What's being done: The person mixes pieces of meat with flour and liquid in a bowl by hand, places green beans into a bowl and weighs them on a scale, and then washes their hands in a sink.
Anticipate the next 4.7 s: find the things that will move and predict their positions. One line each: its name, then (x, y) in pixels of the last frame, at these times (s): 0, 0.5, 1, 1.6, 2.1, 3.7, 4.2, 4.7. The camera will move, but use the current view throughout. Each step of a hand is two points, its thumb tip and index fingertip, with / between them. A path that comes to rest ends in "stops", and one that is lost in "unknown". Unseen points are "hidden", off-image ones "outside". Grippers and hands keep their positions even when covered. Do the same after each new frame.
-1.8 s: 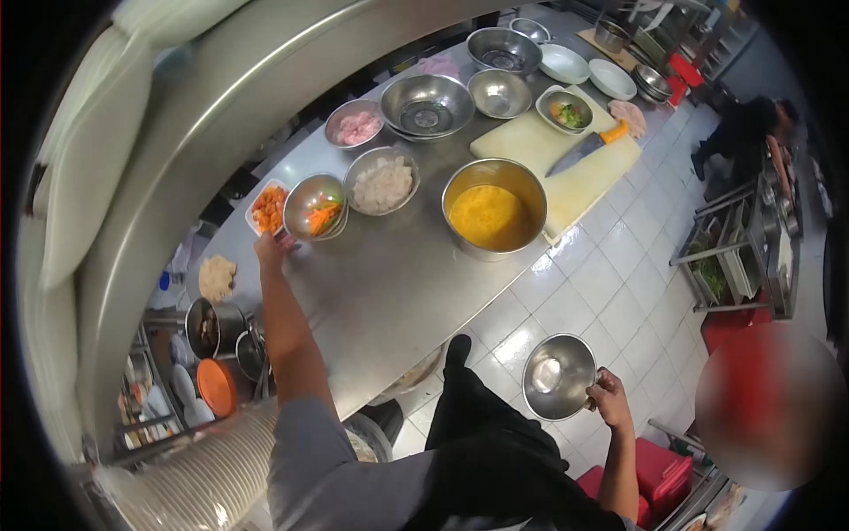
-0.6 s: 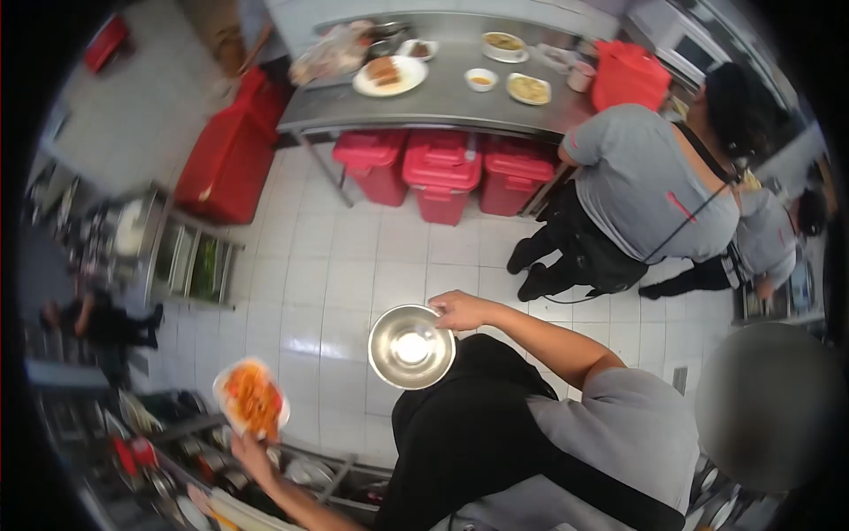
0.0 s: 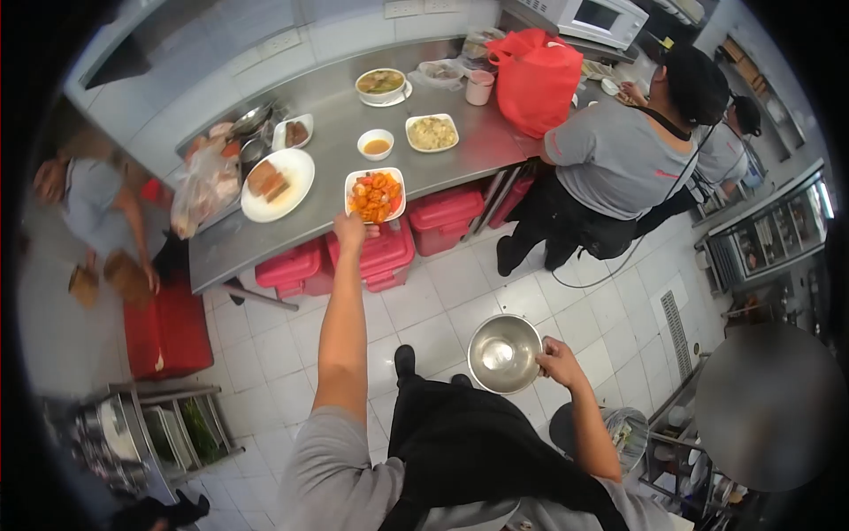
steel mixing bowl: (505, 353) (486, 339) (463, 327) (405, 524) outside outside outside outside
white square dish of orange food: (375, 195) (375, 160) (389, 143) (389, 143) hidden hidden hidden hidden
left hand: (355, 209)/(359, 207) (362, 171)/(365, 175) (375, 319)/(376, 324) outside outside outside outside outside
right hand: (537, 355)/(542, 355) (519, 350)/(521, 351) (495, 321)/(500, 320) (404, 504)/(407, 502) outside outside outside outside

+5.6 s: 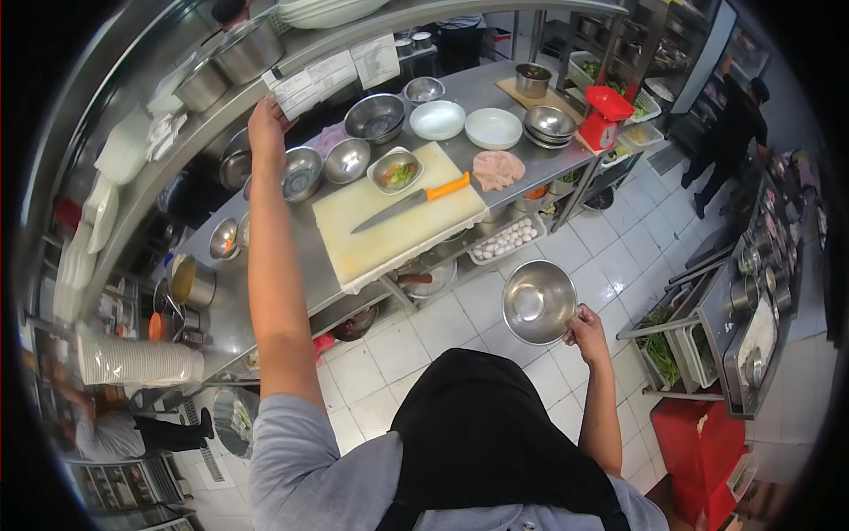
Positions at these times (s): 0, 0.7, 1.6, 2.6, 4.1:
steel mixing bowl: (539, 303) (586, 293) (660, 279) (678, 224) (687, 194)
white paper order slip: (313, 84) (306, 87) (306, 86) (413, 42) hidden
left hand: (269, 92)/(287, 85) (259, 94)/(278, 88) (248, 107)/(273, 103) (590, 121)/(586, 117) (678, 179)/(677, 177)
right hand: (570, 316)/(572, 319) (610, 310)/(612, 314) (678, 294)/(678, 296) (692, 238)/(693, 240) (709, 240)/(706, 240)

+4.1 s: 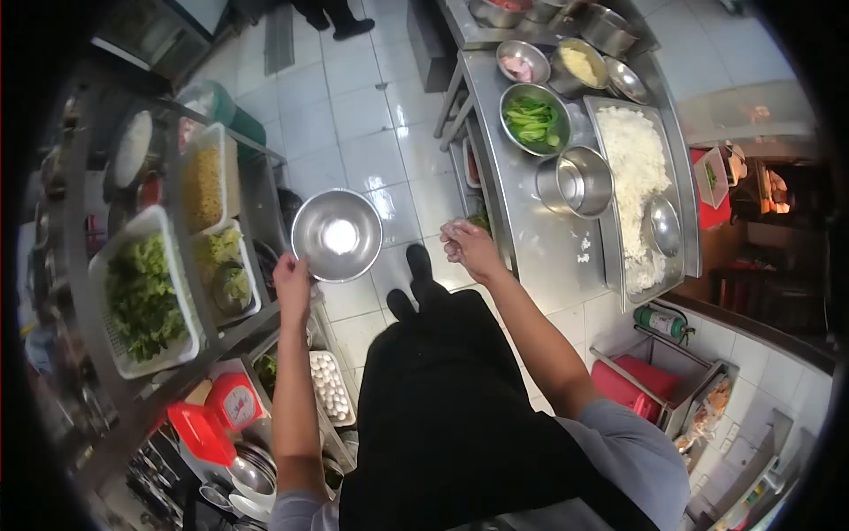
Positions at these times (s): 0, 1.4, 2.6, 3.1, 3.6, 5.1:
steel mixing bowl: (337, 235) (362, 191) (524, 342) (536, 332) (517, 327) (510, 324)
left hand: (304, 254)/(300, 265) (341, 195)/(337, 199) (527, 345)/(532, 329) (539, 206)/(533, 191) (537, 207)/(542, 175) (548, 201)/(544, 181)
right hand: (445, 229)/(440, 229) (448, 239)/(446, 242) (533, 358)/(534, 363) (538, 348)/(539, 352) (521, 342)/(523, 347) (516, 338)/(518, 341)

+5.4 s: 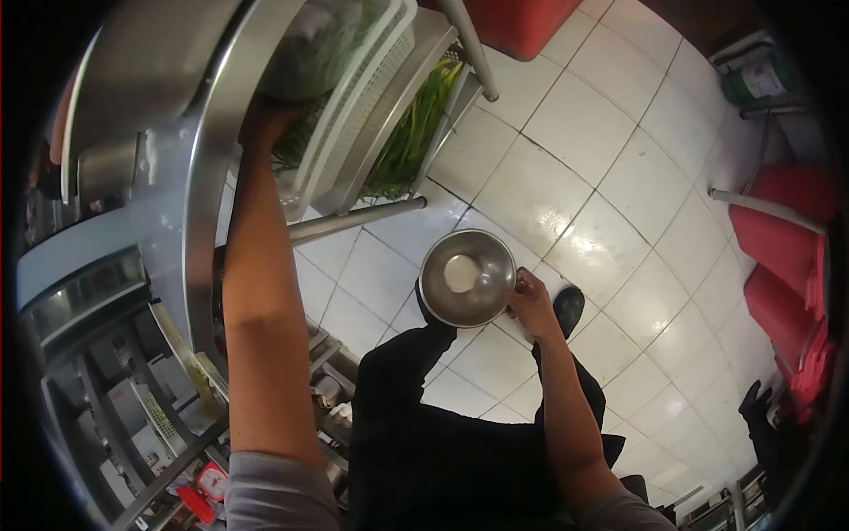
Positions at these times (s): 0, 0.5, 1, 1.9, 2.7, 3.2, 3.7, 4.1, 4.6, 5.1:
steel mixing bowl: (467, 277) (462, 272) (383, 181) (484, 193) (652, 281) (643, 296) (638, 263) (707, 296) (725, 299) (715, 322)
bunch of green beans: hidden hidden hidden (480, 194) (651, 279) (645, 294) (637, 263) (704, 297) (724, 298) (714, 321)
single green bean: hidden hidden hidden (412, 272) (412, 272) (574, 186) (605, 239) (727, 425) (671, 259) hidden
single green bean: hidden hidden hidden (563, 186) (563, 186) (563, 186) (563, 186) (563, 186) (563, 186) (613, 222)
left hand: (307, 105)/(274, 84) (286, 97)/(255, 86) (281, 122)/(254, 115) (396, 189)/(388, 137) (513, 251)/(505, 242) (535, 197)/(529, 197) (530, 225)/(524, 225) (548, 313)/(546, 314) (594, 236)/(589, 233) (596, 224)/(591, 217)
right hand: (505, 290)/(510, 287) (501, 284)/(510, 283) (443, 173)/(463, 172) (547, 204)/(557, 198) (675, 302)/(678, 284) (661, 308)/(663, 299) (668, 287)/(671, 277) (742, 304)/(745, 292) (741, 314)/(741, 299) (727, 345)/(729, 329)

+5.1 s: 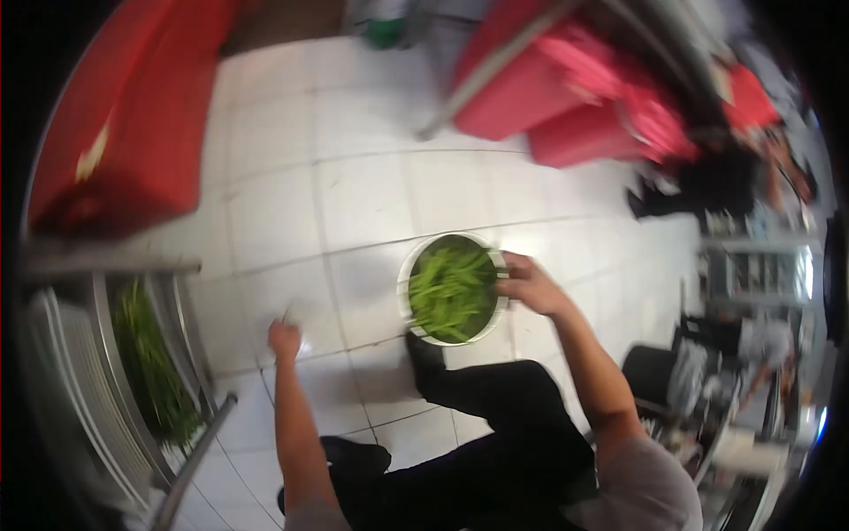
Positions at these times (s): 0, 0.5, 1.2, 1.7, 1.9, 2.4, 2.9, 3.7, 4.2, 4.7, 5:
left hand: (291, 323)/(283, 321) outside unknown

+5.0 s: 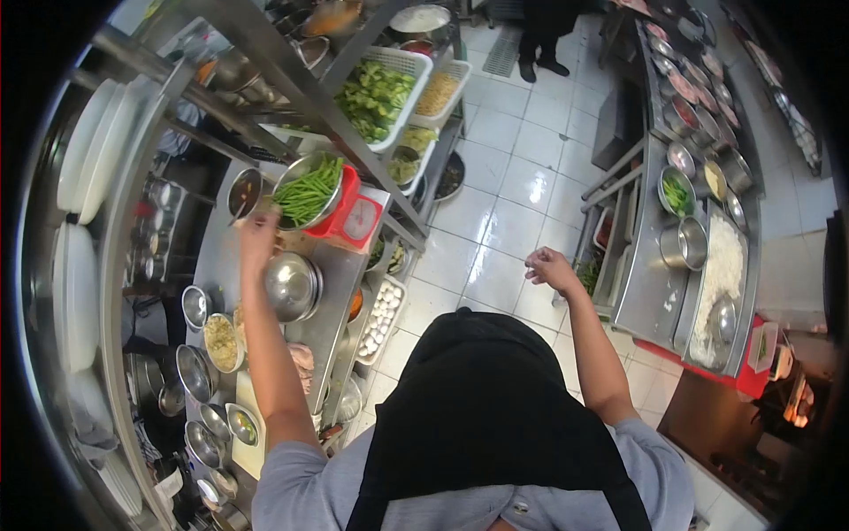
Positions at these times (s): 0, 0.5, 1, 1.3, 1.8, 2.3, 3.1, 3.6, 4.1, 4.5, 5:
steel mixing bowl: (309, 190) (366, 170) (600, 37) (631, 24) (632, 34) (628, 36) (613, 62) (603, 99) (611, 256) (594, 422) (580, 418)
bunch of green beans: (308, 191) (368, 168) (602, 36) (632, 23) (632, 33) (628, 35) (613, 62) (604, 98) (615, 257) (596, 423) (583, 418)
left hand: (270, 207)/(270, 216) (323, 161)/(330, 155) (578, 36)/(580, 36) (618, 24)/(619, 25) (621, 33)/(623, 34) (616, 32)/(618, 34) (597, 57)/(598, 59) (585, 86)/(585, 90) (606, 226)/(603, 230) (615, 362)/(614, 362) (629, 297)/(639, 285)
right hand: (531, 257)/(530, 257) (571, 239)/(570, 240) (626, 163)/(624, 165) (648, 148)/(644, 151) (641, 121)/(639, 124) (639, 109)/(637, 111) (647, 165)/(644, 165) (631, 203)/(627, 204) (636, 298)/(635, 295) (593, 447)/(593, 452) (576, 439)/(578, 442)

